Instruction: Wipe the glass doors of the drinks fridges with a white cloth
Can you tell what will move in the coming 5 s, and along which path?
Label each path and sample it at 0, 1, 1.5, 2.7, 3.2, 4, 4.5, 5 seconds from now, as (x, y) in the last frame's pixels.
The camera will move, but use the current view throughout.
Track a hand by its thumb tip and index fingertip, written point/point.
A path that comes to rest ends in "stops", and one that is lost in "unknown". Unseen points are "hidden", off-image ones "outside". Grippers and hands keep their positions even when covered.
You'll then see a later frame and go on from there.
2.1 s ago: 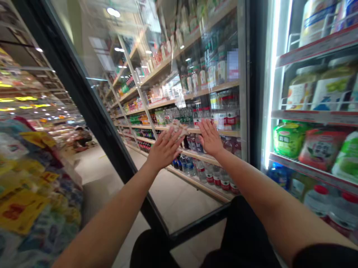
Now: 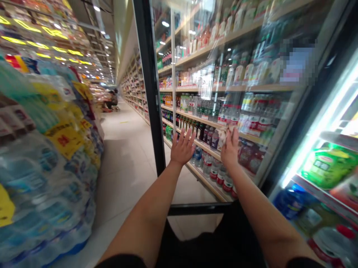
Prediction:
white patterned cloth: (224, 136) (217, 139) (215, 141) (240, 131) (210, 133) (221, 115) (201, 104) (210, 120)
left hand: (193, 145)/(195, 132) (194, 145)/(195, 132) (194, 144)/(195, 132) (194, 144)/(195, 131) (195, 149)/(196, 137) (193, 130)/(191, 116) stops
right hand: (226, 143)/(226, 129) (220, 148)/(216, 134) (216, 150)/(208, 142) (234, 136)/(235, 126) (210, 142)/(205, 132) (222, 124)/(220, 108) (209, 113)/(203, 95) (215, 123)/(205, 114)

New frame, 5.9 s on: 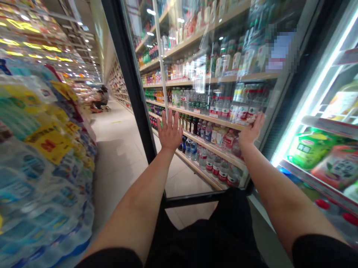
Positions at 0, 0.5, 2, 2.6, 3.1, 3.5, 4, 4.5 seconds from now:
white patterned cloth: (256, 119) (241, 98) (187, 101) (262, 98) (189, 105) (253, 93) (211, 100) (257, 118)
framed glass fridge door: (207, 86) (207, 86) (205, 81) (204, 78) (201, 76) stops
right hand: (249, 125)/(256, 111) (238, 107)/(243, 89) (193, 109)/(177, 100) (260, 101)/(268, 88) (195, 113)/(179, 101) (251, 99)/(258, 82) (212, 108)/(206, 91) (252, 124)/(262, 109)

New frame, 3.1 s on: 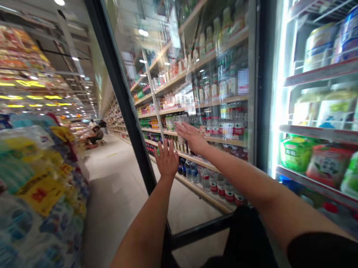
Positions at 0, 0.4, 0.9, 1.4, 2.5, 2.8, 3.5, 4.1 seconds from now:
white patterned cloth: (181, 132) (233, 113) (199, 125) (242, 132) (243, 138) (213, 151) (204, 162) (208, 164)
framed glass fridge door: (187, 108) (187, 108) (186, 109) (186, 109) (184, 108) (185, 110) (183, 110) (180, 110)
left hand: (175, 151)/(171, 140) (175, 151)/(171, 141) (175, 152)/(171, 141) (176, 152)/(171, 141) (176, 152)/(171, 141) (176, 152)/(171, 141) (182, 164)/(182, 152) (183, 164)/(181, 154)
right hand: (187, 138)/(172, 130) (232, 119)/(234, 105) (202, 131)/(193, 119) (240, 138)/(244, 124) (242, 144)/(245, 130) (214, 158)/(209, 146) (210, 167)/(197, 163) (212, 167)/(205, 156)

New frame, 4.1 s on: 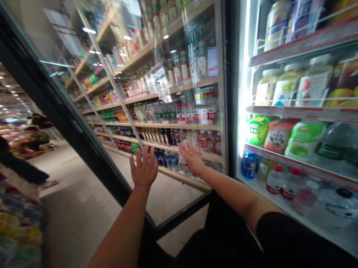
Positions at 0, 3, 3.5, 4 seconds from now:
white patterned cloth: (183, 154) (196, 140) (194, 141) (197, 134)
right hand: (189, 157)/(180, 147) (197, 147)/(194, 137) (195, 147)/(192, 137) (199, 139)/(197, 128)

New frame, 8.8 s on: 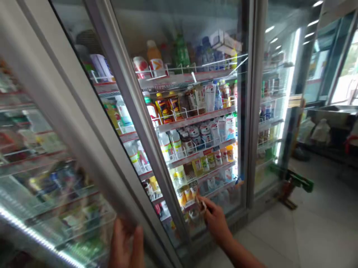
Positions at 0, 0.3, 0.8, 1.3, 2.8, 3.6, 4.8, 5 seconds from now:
white patterned cloth: (200, 204) (219, 190) (216, 159) (213, 135) (212, 124) (198, 104) (208, 99) (216, 106)
framed glass fridge door: hidden (102, 153) (131, 140) hidden (231, 124) stops
right hand: (199, 207)/(196, 200) (218, 189)/(215, 184) (215, 161)/(214, 154) (214, 138)/(212, 130) (231, 129)/(235, 119) (231, 130)/(231, 121) (233, 129)/(236, 119) (233, 129)/(236, 119)

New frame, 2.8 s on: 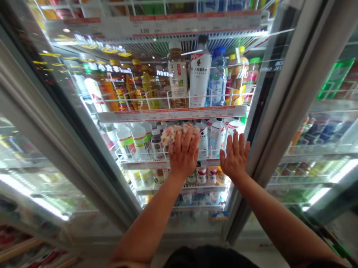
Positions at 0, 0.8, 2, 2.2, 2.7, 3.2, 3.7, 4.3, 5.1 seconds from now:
white patterned cloth: (178, 135) (133, 93) (164, 84) (187, 102) (186, 121) (156, 128) (119, 167) (169, 155) (205, 160)
left hand: (197, 149)/(195, 133) (175, 121)/(161, 99) (194, 125)/(191, 98) (204, 132)/(204, 108) (193, 144)/(193, 122) (172, 148)/(166, 128) (150, 168)/(135, 156) (185, 168)/(182, 156) (210, 174)/(214, 161)

